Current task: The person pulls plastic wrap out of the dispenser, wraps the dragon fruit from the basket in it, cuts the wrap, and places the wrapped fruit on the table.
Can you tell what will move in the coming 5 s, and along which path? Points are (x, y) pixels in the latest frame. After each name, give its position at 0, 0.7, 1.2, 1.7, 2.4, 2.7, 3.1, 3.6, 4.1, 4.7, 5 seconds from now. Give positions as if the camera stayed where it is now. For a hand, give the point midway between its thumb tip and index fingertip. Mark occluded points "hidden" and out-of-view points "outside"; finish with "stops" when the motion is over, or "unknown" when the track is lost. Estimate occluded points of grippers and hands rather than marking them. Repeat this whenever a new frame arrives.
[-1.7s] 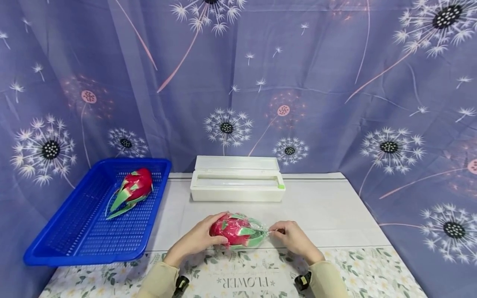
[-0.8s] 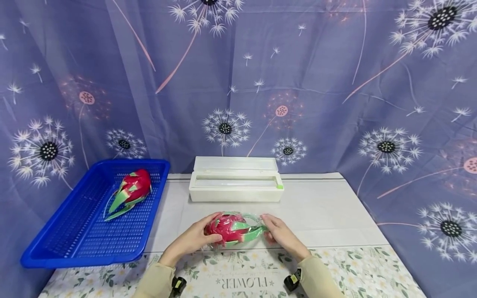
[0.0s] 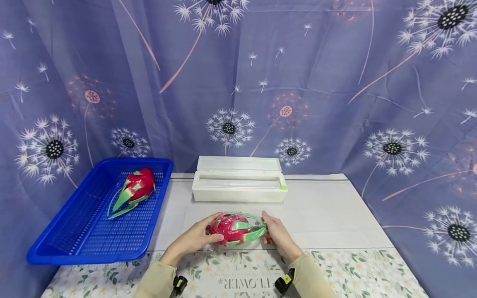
left hand: (225, 223) (228, 224) (228, 226) (222, 235) (215, 233) (213, 226) (218, 227) (214, 220) (216, 221) (222, 230) (213, 220)
right hand: (262, 217) (259, 223) (238, 217) (230, 228) (233, 217) stops

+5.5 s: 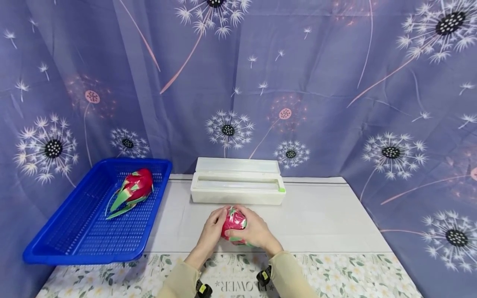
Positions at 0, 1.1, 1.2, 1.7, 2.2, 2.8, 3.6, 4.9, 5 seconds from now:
dragon fruit in plastic wrap: (235, 223) (236, 233) (236, 233) (237, 234) (237, 234) (237, 234) (236, 235) (249, 231) (253, 229)
left hand: (230, 207) (234, 232) (234, 232) (224, 230) (225, 230) (215, 232) (218, 229) (230, 225) (236, 222)
right hand: (230, 218) (240, 228) (240, 229) (263, 219) (256, 226) (274, 236) (268, 245) (281, 236) (287, 231)

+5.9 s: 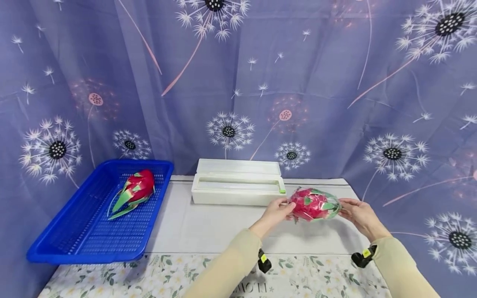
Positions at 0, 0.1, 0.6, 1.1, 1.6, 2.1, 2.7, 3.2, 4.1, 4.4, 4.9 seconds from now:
dragon fruit in plastic wrap: (314, 204) (317, 203) (327, 202) (321, 206) stops
left hand: (296, 203) (300, 202) (309, 201) (310, 205) (305, 208) (295, 214) (266, 209) (232, 193) (215, 184) (212, 186) (208, 184)
right hand: (340, 201) (341, 200) (352, 202) (348, 208) (356, 207) (358, 203) (348, 193) (309, 191) (276, 191) (278, 191) (279, 187)

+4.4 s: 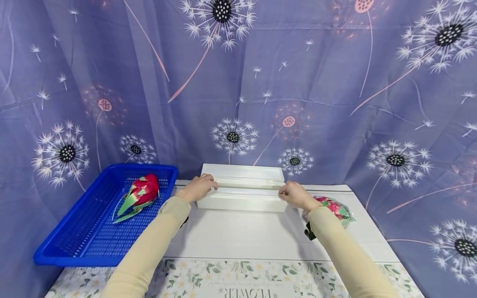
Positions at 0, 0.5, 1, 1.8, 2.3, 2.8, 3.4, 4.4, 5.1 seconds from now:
clear plastic wrap sheet: (243, 188) (244, 187) (244, 186) (242, 185) (243, 184) (244, 182) (244, 181) (243, 181) (243, 177)
left hand: (216, 191) (212, 188) (210, 185) (209, 185) (209, 181) (207, 178) (208, 173) (207, 171) (207, 164)
right hand: (281, 196) (282, 192) (282, 189) (283, 186) (284, 183) (286, 178) (288, 175) (284, 179) (287, 171)

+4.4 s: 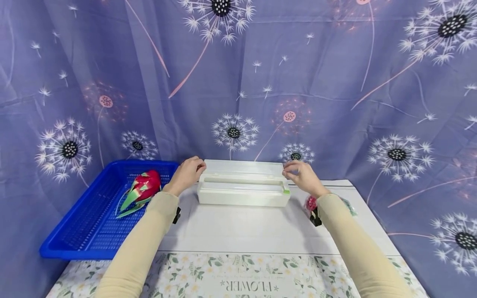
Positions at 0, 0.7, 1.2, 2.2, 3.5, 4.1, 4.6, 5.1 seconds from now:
clear plastic wrap sheet: (244, 176) (244, 172) (244, 168) (246, 163) (248, 155) (248, 154) stops
left hand: (208, 167) (208, 159) (208, 153) (209, 142) (207, 130) (207, 125) unknown
right hand: (285, 174) (288, 166) (289, 160) (295, 151) (303, 138) (306, 134) (308, 130) (309, 125)

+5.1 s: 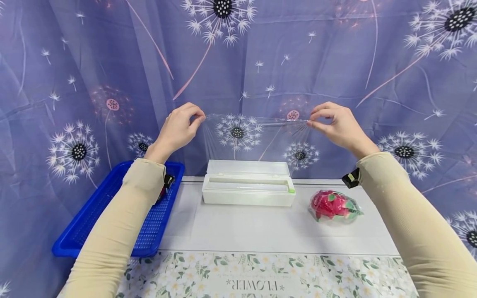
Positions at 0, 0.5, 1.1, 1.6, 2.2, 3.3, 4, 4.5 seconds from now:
clear plastic wrap sheet: (252, 150) (251, 148) (251, 144) (252, 144) (253, 157) (250, 221) (248, 236) (249, 238)
left hand: (207, 119) (206, 115) (203, 108) (201, 109) (196, 140) (197, 242) (202, 283) (201, 295)
right hand: (312, 124) (313, 119) (314, 111) (317, 111) (317, 149) (309, 259) (300, 296) outside

